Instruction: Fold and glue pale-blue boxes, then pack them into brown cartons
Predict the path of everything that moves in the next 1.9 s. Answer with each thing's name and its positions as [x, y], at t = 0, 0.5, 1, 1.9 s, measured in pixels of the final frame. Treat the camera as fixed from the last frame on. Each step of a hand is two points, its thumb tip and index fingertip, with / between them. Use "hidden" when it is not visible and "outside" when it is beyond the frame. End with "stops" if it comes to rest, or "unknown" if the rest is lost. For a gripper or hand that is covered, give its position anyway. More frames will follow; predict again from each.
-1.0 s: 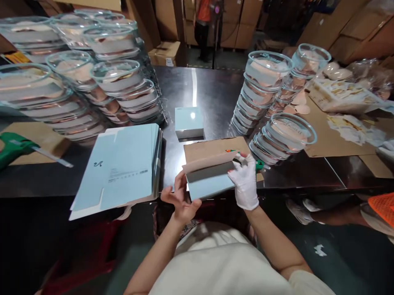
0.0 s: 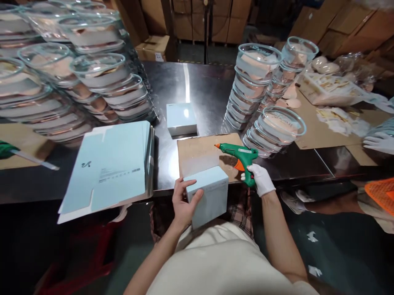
pale-blue cardboard box: [206, 193] [214, 193] [211, 195] [213, 200]
green hot glue gun: [246, 167] [252, 184] [239, 185] [242, 156]
left hand: [199, 190]/[194, 185] [214, 185]/[210, 181] [211, 188]/[206, 183] [198, 184]/[184, 172]

